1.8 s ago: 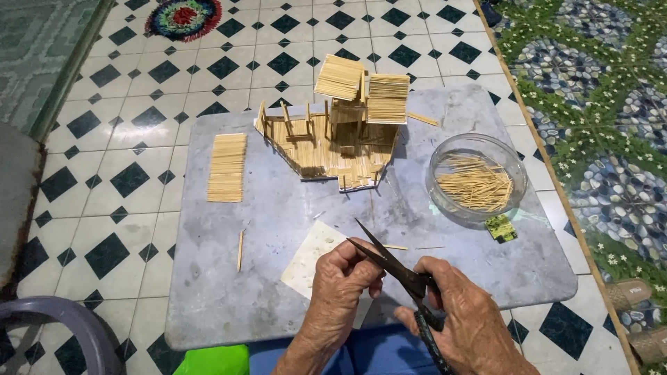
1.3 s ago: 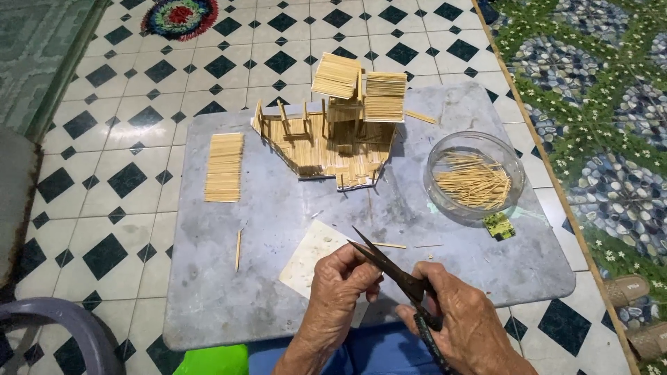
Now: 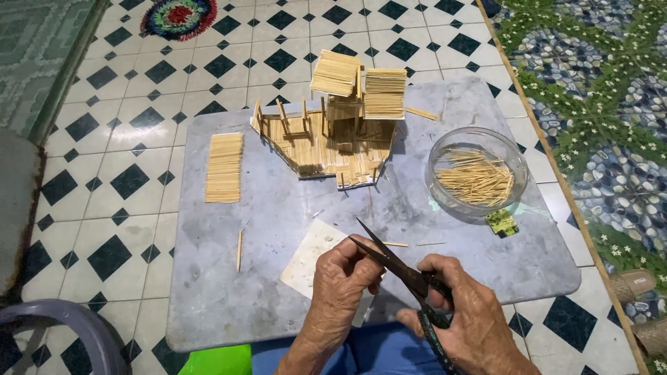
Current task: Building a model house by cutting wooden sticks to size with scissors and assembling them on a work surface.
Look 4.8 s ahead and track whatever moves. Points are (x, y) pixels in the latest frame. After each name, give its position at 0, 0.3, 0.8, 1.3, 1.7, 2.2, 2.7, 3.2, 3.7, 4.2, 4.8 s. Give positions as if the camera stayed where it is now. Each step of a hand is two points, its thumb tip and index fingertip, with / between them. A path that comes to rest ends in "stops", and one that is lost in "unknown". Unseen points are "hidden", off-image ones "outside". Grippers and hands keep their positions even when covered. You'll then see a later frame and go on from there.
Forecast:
black scissors: (415, 281) (415, 283) (420, 286) (435, 267) (424, 262) (378, 253) (383, 227) (378, 209) (384, 225) (467, 238) (496, 257)
left hand: (380, 253)/(382, 260) (384, 251)/(384, 261) (387, 257)/(383, 269) (399, 260)/(402, 265) (395, 270)/(394, 277) (395, 270)/(393, 268) (371, 273)/(374, 271) (364, 241)/(363, 247) (332, 212)/(341, 218) (353, 226)/(356, 228) (396, 227)/(396, 224)
right hand: (403, 317)/(423, 268) (402, 318)/(422, 271) (405, 313)/(424, 278) (418, 296)/(435, 258) (410, 288)/(427, 246) (405, 268)/(404, 235) (373, 236)/(382, 219) (364, 236)/(379, 203) (370, 242)/(375, 223) (450, 242)/(457, 220) (477, 264)/(489, 241)

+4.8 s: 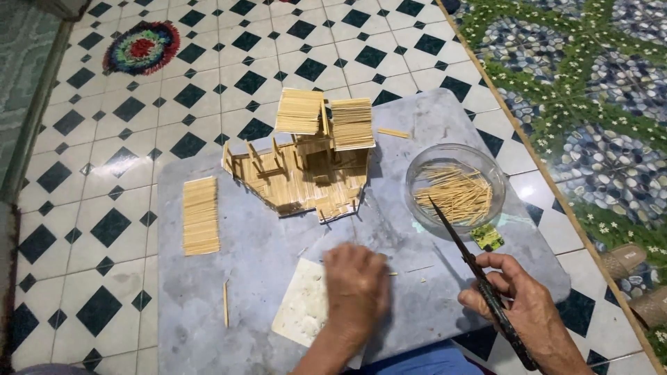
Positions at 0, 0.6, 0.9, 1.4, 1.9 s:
black scissors: (484, 284) (498, 295) (500, 296) (505, 288) (510, 274)
left hand: (380, 267)/(379, 263) (418, 270)/(422, 269) (417, 272)/(422, 263) (423, 274)/(421, 267) (441, 253)/(438, 250)
right hand: (465, 295)/(474, 266) (481, 310)/(492, 282) (484, 316)/(493, 284) (488, 315)/(503, 285) (494, 299)/(508, 271)

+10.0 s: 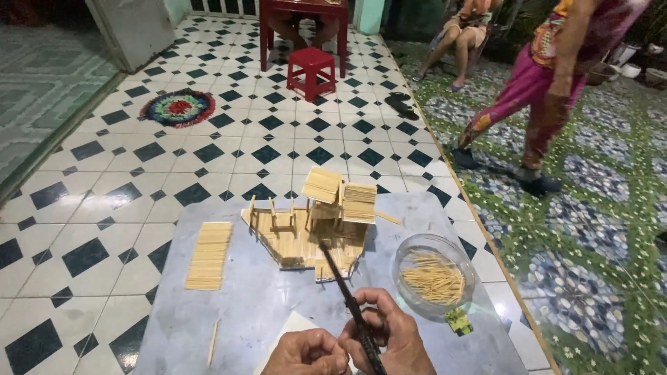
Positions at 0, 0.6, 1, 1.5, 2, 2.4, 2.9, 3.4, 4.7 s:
black scissors: (356, 312) (363, 308) (374, 301) (374, 357) (373, 353) (372, 351) (373, 354) (378, 358) (405, 303)
thin wooden stick: hidden hidden (346, 337) (322, 313) (330, 327) (327, 330) (329, 334) (335, 339) hidden
left hand: (346, 353)/(343, 356) (348, 355)/(349, 354) (343, 340)/(338, 339) (331, 319)/(323, 317) (335, 325)/(332, 328) (336, 328)/(333, 329) (340, 332)/(339, 332) (346, 336)/(344, 333) (363, 342)/(363, 338)
right hand: (347, 327)/(350, 302) (347, 332)/(349, 298) (352, 320)/(359, 292) outside/(382, 338) outside/(387, 333) outside/(387, 331) (365, 374)/(389, 334) (376, 370)/(394, 338) (382, 328)/(386, 293)

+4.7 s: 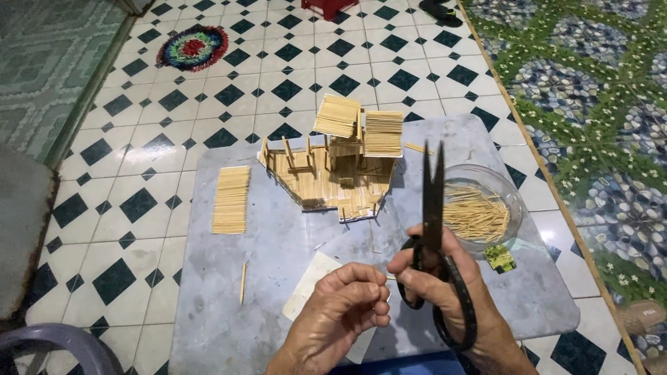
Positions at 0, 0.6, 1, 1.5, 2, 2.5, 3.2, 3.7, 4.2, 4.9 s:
black scissors: (431, 245) (401, 244) (399, 253) (400, 259) (398, 281) (387, 289) (393, 270) (395, 269) (391, 298) (401, 270)
left hand: (383, 287)/(383, 282) (376, 298)/(379, 294) (379, 309)/(379, 304) (379, 314)/(380, 310) (380, 315)/(386, 308) (387, 320)/(381, 323) (374, 314)/(373, 324) (366, 316)/(366, 324) (368, 321)/(364, 334) (357, 299)/(360, 299)
right hand: (404, 272)/(410, 234) (381, 272)/(383, 238) (382, 281)/(379, 247) (380, 292)/(381, 253) (387, 302)/(385, 258) (378, 326)/(387, 268) (374, 296)/(377, 265) (372, 294)/(380, 264) (377, 303)/(376, 270) (373, 295)/(384, 265)

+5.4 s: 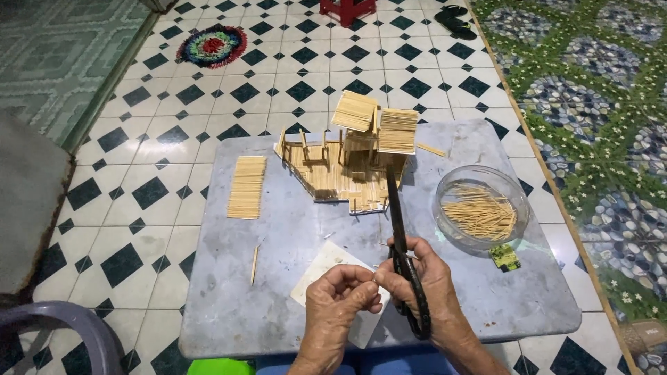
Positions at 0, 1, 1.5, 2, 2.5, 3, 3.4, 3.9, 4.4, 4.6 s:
black scissors: (401, 253) (399, 245) (365, 249) (330, 234) (338, 221) (435, 247) (455, 252) (482, 203) (469, 196) (466, 194)
tiny cut stick piece: (329, 234) (329, 234) hidden hidden hidden hidden hidden hidden (333, 213) (335, 218)
left hand: (375, 282)/(373, 281) (377, 276)/(376, 285) (346, 271)/(346, 271) (320, 261)/(320, 259) (298, 235)/(299, 236) (303, 203)/(303, 205) (306, 211)/(308, 214) (325, 208)/(328, 209) (334, 215)/(336, 221) (335, 217)/(335, 223)
right hand: (378, 274)/(388, 246) (376, 264)/(385, 237) (359, 270)/(362, 232) (328, 253)/(331, 220) (321, 238)/(333, 208) (414, 266)/(437, 243) (434, 264)/(458, 244) (477, 228)/(502, 194) (466, 222)/(492, 194) (467, 215)/(492, 195)

